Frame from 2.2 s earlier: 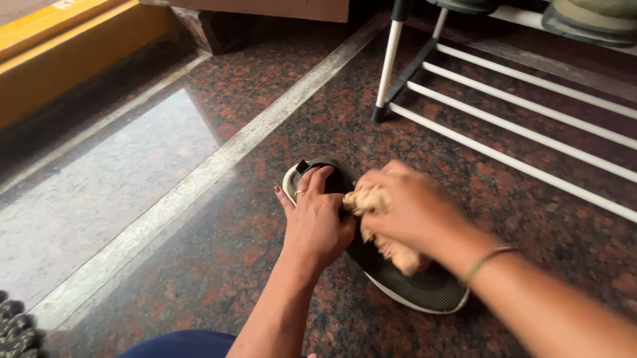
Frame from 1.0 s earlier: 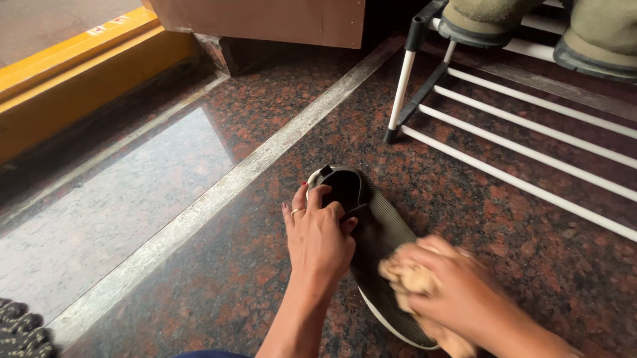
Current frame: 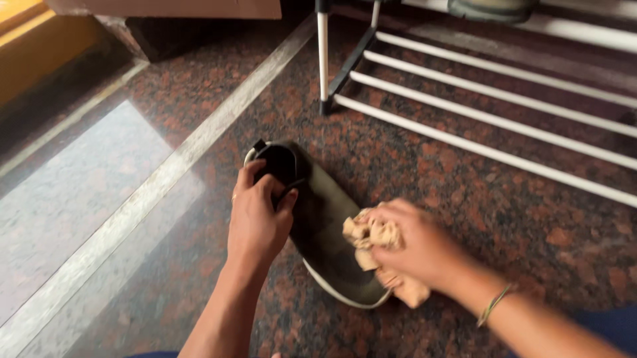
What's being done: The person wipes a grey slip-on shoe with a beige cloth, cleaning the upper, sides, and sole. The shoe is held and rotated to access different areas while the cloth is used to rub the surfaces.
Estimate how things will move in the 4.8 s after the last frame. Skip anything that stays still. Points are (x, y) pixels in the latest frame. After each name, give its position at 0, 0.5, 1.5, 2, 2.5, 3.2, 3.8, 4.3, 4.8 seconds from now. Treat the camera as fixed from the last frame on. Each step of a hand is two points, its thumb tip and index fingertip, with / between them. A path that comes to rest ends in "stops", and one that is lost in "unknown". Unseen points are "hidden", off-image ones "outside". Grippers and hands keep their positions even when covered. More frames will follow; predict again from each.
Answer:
grey-green slip-on shoe with white sole: (320, 227) (319, 231) (319, 227) (311, 223) (311, 232) (313, 228) (314, 229) (312, 238) (320, 225)
beige cloth: (380, 249) (330, 200) (352, 262) (320, 265) (378, 240) (341, 198) (401, 207) (393, 212) (420, 189)
left hand: (293, 193)/(278, 197) (292, 196)/(278, 195) (303, 228)/(288, 191) (292, 207)/(279, 197) (298, 198)/(294, 184) (302, 188)/(297, 207) (340, 214)/(332, 225) (346, 228)/(342, 242) (328, 199)/(339, 212)
right hand: (370, 252)/(365, 224) (328, 210)/(318, 187) (349, 283)/(340, 249) (318, 292)/(306, 259) (364, 240)/(358, 207) (329, 193)/(339, 171) (394, 200)/(402, 187) (425, 257)/(364, 189) (404, 217)/(409, 182)

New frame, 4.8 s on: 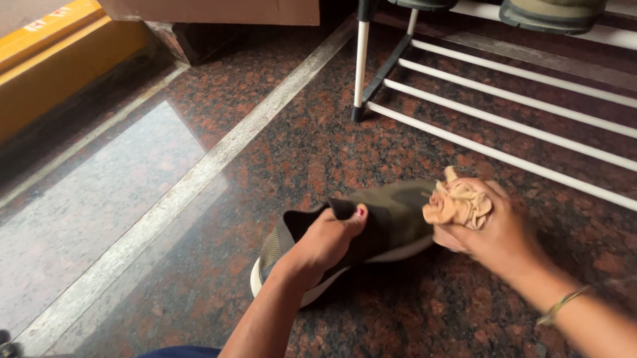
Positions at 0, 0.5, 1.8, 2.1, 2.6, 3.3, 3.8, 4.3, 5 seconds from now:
grey-green slip-on shoe with white sole: (352, 235) (348, 236) (341, 230) (348, 226) (341, 222) (342, 217) (349, 228) (347, 227) (318, 228)
beige cloth: (458, 207) (395, 191) (339, 207) (346, 144) (354, 240) (358, 261) (350, 160) (363, 218) (385, 228)
left hand: (363, 210)/(371, 223) (327, 191)/(356, 208) (315, 196)/(334, 190) (326, 186)/(339, 189) (321, 194)/(334, 201) (322, 191)/(336, 198) (332, 194)/(345, 198) (332, 190)/(342, 197) (349, 211)/(337, 229)
right hand: (440, 234)/(447, 199) (379, 219)/(399, 168) (341, 243)/(336, 194) (346, 165)/(339, 126) (358, 274)/(352, 217) (356, 292)/(357, 239) (366, 182)/(351, 144) (359, 242)/(361, 192) (379, 256)/(391, 209)

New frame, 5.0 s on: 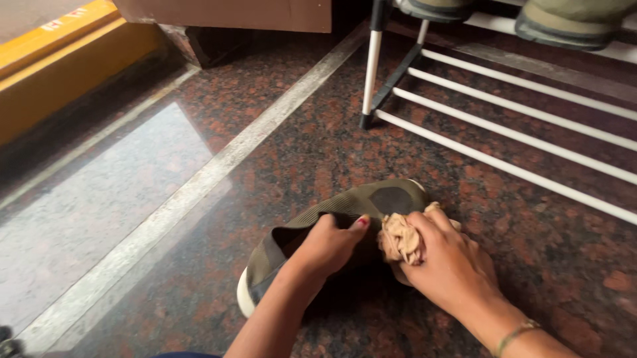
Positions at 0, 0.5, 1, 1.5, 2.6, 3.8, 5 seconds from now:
grey-green slip-on shoe with white sole: (334, 235) (357, 243) (356, 245) (370, 241) (378, 262) (384, 238) (385, 251)
beige cloth: (403, 239) (415, 225) (434, 223) (458, 241) (396, 248) (426, 284) (415, 293)
left hand: (367, 220)/(354, 236) (387, 237)/(387, 240) (393, 253)/(393, 249) (383, 243)/(367, 237) (359, 235)/(365, 215) (365, 225)/(352, 204) (359, 216)/(349, 199)
right hand: (397, 267)/(410, 219) (407, 249)/(426, 210) (435, 238)/(447, 214) (451, 259)/(470, 219) (416, 254)/(400, 237) (419, 307)/(426, 261) (425, 328)/(417, 288)

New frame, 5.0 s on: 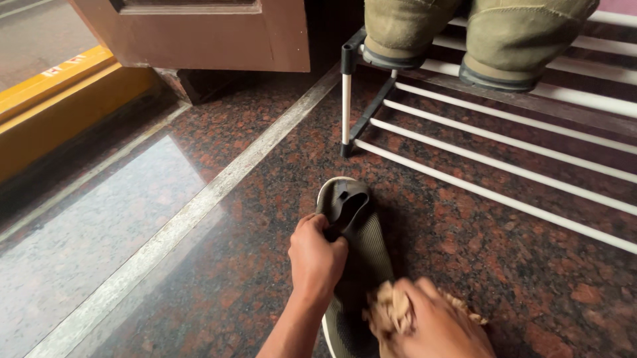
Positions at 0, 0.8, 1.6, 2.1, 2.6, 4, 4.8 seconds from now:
grey-green slip-on shoe with white sole: (360, 271) (357, 279) (347, 275) (348, 271) (339, 273) (358, 265) (356, 270)
beige cloth: (394, 310) (368, 254) (378, 236) (389, 312) (395, 281) (322, 194) (337, 218)
left hand: (335, 238)/(326, 223) (334, 239)/(321, 231) (336, 240)/(321, 220) (365, 260)/(330, 243) (344, 239)/(342, 229) (316, 204)/(320, 236) (308, 199)/(320, 221)
right hand: (403, 344)/(396, 305) (364, 281)/(376, 242) (365, 252)/(376, 225) (380, 343)/(392, 288) (382, 306)/(395, 265) (326, 215)/(328, 184) (339, 242)/(346, 202)

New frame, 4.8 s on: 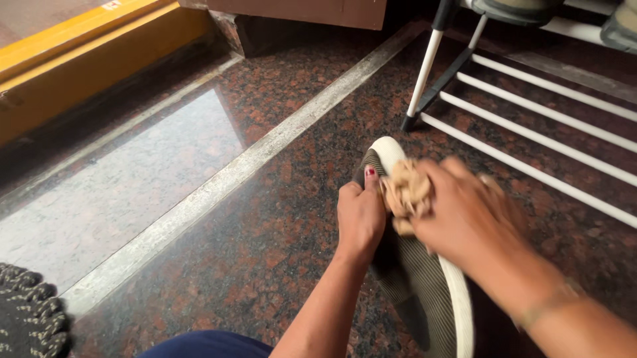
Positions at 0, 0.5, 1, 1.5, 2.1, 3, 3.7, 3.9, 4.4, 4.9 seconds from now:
grey-green slip-on shoe with white sole: (416, 254) (416, 253) (415, 247) (411, 225) (412, 130) (387, 224) (457, 253) (419, 229) (408, 219) (403, 228)
beige cloth: (408, 193) (380, 172) (427, 259) (415, 144) (516, 144) (536, 186) (525, 229) (493, 268) (454, 279) (444, 236)
left hand: (370, 168)/(378, 194) (350, 172)/(371, 199) (346, 166)/(377, 195) (386, 143)/(400, 171) (394, 109)/(421, 109) (495, 217)/(472, 247) (490, 275)/(461, 280) (481, 285)/(454, 234) (405, 234)/(387, 187) (382, 215)/(361, 185)
right hand: (409, 220)/(418, 177) (396, 198)/(390, 168) (438, 301)/(426, 242) (408, 164)/(421, 128) (466, 186)/(507, 96) (520, 217)/(523, 189) (517, 254)/(521, 254) (483, 294)/(491, 242) (447, 284)/(450, 270) (438, 263)/(443, 222)

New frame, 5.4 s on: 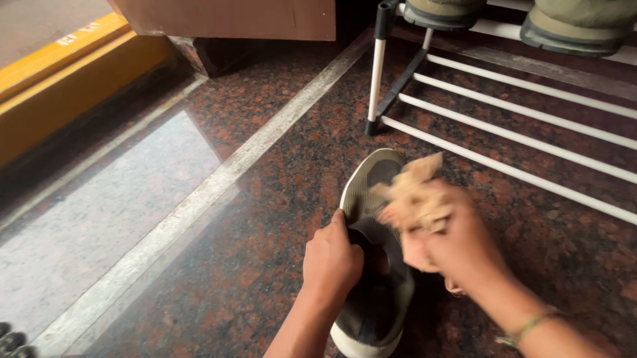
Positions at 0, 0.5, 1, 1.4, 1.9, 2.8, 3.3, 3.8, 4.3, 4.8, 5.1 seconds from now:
grey-green slip-on shoe with white sole: (376, 253) (380, 252) (393, 261) (399, 264) (397, 263) (398, 255) (391, 237) (402, 243) (387, 234) (393, 243) (380, 233)
beige cloth: (416, 201) (446, 206) (383, 211) (381, 192) (406, 169) (421, 242) (443, 213) (398, 184) (410, 287) (427, 182) (400, 264)
left hand: (345, 244)/(337, 210) (357, 232)/(372, 196) (365, 244)/(369, 246) (375, 235)/(375, 250) (378, 235)/(374, 247) (374, 238)/(384, 225) (432, 303)/(404, 262) (385, 209)/(401, 226) (366, 219)/(383, 235) (369, 199)/(390, 209) (348, 203)/(366, 212)
right hand: (417, 229)/(426, 185) (452, 232)/(452, 199) (397, 243)/(375, 211) (405, 217)/(366, 190) (416, 189)/(384, 175) (431, 286)/(426, 248) (438, 225)/(435, 205) (401, 229)/(410, 186) (413, 338)/(415, 271) (422, 197)/(432, 164) (414, 306)/(402, 253)

